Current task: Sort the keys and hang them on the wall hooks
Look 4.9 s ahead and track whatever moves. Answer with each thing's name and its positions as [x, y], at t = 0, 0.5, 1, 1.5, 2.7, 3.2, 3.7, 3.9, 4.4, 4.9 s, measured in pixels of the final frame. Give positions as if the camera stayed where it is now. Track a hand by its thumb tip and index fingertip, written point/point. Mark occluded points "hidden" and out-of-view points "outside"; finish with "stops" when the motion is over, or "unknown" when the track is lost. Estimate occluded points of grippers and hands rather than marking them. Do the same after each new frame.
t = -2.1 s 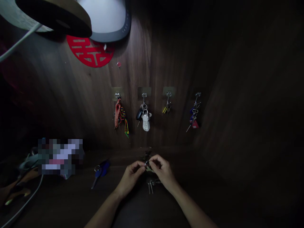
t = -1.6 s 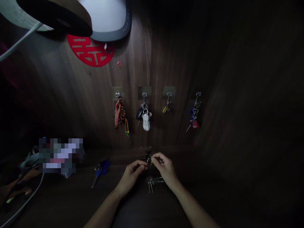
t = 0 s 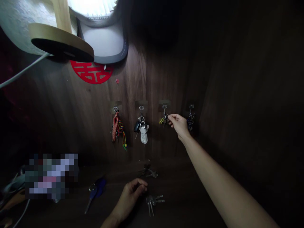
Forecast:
brass key bunch: [145, 172] [145, 172] [145, 172] [145, 172] hidden [142, 179] [145, 179] [146, 180] [145, 182] [145, 184]
left hand: [146, 184]/[147, 186] [147, 185]/[147, 188] [146, 186]/[148, 188] [143, 184]/[145, 185] [143, 184]/[143, 182] [141, 179]/[140, 181] [142, 181]/[143, 175] [144, 182]/[147, 182] [143, 181]/[144, 189] [143, 182]/[144, 192]
right hand: [168, 116]/[168, 117] [167, 131]/[166, 131] [161, 161]/[160, 161] [152, 177]/[148, 172] [147, 179]/[141, 178] [144, 186]/[142, 177] [149, 176]/[146, 173] [150, 173]/[148, 171] [149, 174]/[145, 176] [147, 177]/[147, 181]

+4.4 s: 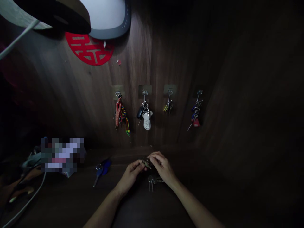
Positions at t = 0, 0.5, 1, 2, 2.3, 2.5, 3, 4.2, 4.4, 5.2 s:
brass key bunch: [147, 164] [148, 165] [149, 161] [148, 162] [148, 162] [152, 162] [165, 139] [170, 107] stops
left hand: [145, 163]/[147, 169] [146, 163]/[147, 172] [147, 165]/[148, 161] [144, 161]/[144, 167] [141, 160]/[143, 165] [141, 159]/[143, 163] [141, 159]/[143, 162] [142, 159]/[143, 162] [142, 159]/[143, 163] [143, 161]/[143, 165]
right hand: [151, 157]/[148, 159] [149, 159]/[149, 163] [153, 155]/[153, 159] [153, 158]/[151, 160] [154, 159]/[152, 161] [156, 156]/[154, 159] [168, 136]/[167, 138] [172, 102]/[172, 103] [172, 106]/[172, 103] [169, 139]/[165, 137]

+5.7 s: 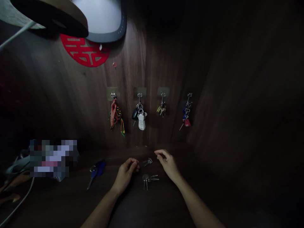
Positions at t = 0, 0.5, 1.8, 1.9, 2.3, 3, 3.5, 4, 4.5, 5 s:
small silver key bunch: [148, 162] [147, 163] [141, 163] [141, 162] [142, 160] [141, 162] [143, 162] [149, 159] [160, 157] [171, 127]
left hand: [138, 162]/[138, 164] [138, 162]/[139, 165] [142, 167]/[141, 162] [143, 167]/[141, 162] [141, 164]/[141, 160] [142, 165]/[143, 168] [143, 166]/[142, 163] [142, 165]/[141, 162] [139, 162]/[139, 161] [140, 162]/[139, 162]
right hand: [158, 154]/[154, 153] [150, 161]/[149, 160] [142, 163]/[141, 161] [141, 164]/[140, 160] [147, 157]/[146, 157] [146, 159]/[144, 158] [146, 159]/[146, 161] [152, 153]/[151, 154] [158, 150]/[158, 153] [171, 120]/[171, 122]

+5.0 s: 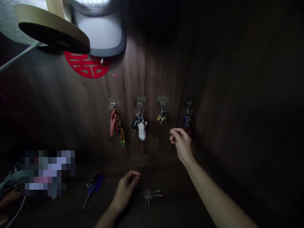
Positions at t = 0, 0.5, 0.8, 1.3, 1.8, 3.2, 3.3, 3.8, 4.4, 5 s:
small silver key bunch: [172, 137] [166, 116] [165, 117] [166, 119] stops
ring of round-headed silver keys: [150, 195] [150, 195] [150, 195] [150, 195] [150, 195] [144, 189] [147, 189] [145, 182] [142, 182] [145, 179]
left hand: [140, 176]/[140, 176] [141, 176]/[141, 176] [141, 176]/[140, 176] [141, 176]/[141, 177] [141, 179]/[141, 178] [142, 181]/[144, 180] [143, 182]/[146, 181] [144, 184]/[145, 186] [141, 176]/[142, 183] [145, 184]/[146, 178]
right hand: [171, 130]/[172, 132] [166, 109]/[166, 111] [165, 111]/[164, 112] [165, 127]/[166, 124] [159, 155]/[159, 154] [147, 186]/[145, 185] [146, 183]/[145, 184] [144, 176]/[144, 178] [144, 176]/[144, 180] [146, 171]/[147, 177]

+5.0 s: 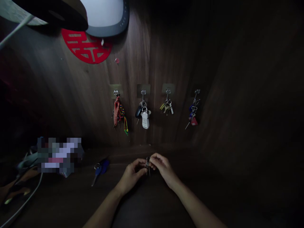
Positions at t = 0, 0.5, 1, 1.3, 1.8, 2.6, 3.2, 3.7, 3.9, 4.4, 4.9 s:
ring of round-headed silver keys: [148, 165] [146, 162] [145, 162] [145, 162] [144, 161] [145, 163] [146, 161] [160, 154] [162, 147] [169, 114] [169, 106]
left hand: [148, 169]/[149, 164] [146, 165]/[148, 162] [146, 164]/[148, 162] [145, 163]/[148, 162] [145, 163]/[147, 163] [146, 164]/[147, 162] [144, 162]/[144, 160] [143, 160]/[143, 159] [144, 161]/[144, 161] stops
right hand: [149, 158]/[150, 163] [149, 157]/[149, 161] [148, 161]/[149, 158] [151, 158]/[150, 157] [148, 162]/[148, 162] [146, 165]/[147, 165] [153, 159]/[151, 162] [160, 149]/[159, 152] [164, 140]/[163, 144] [172, 107]/[172, 109] [172, 98]/[171, 100]

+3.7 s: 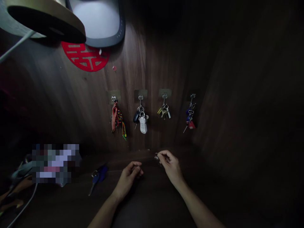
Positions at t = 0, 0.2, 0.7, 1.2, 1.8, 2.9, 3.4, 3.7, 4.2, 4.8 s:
ring of round-headed silver keys: [158, 159] [160, 152] [166, 118] [166, 111] stops
blue key with blue tag: [98, 176] [98, 176] [98, 176] [98, 176] [98, 176] [98, 176] [98, 176] [98, 176] [115, 176] [135, 176]
left hand: [141, 166]/[142, 165] [142, 167]/[142, 166] [143, 167]/[143, 167] [143, 167]/[143, 168] [143, 167]/[143, 168] [143, 170]/[143, 173] [141, 172]/[142, 186] [137, 174]/[138, 184] [109, 169]/[105, 163] [131, 173]/[134, 167]
right hand: [158, 154]/[158, 157] [162, 145]/[162, 148] [168, 111]/[168, 114] [168, 103]/[167, 105] [169, 112]/[168, 109] [159, 167]/[156, 166] [158, 171]/[154, 172] stops

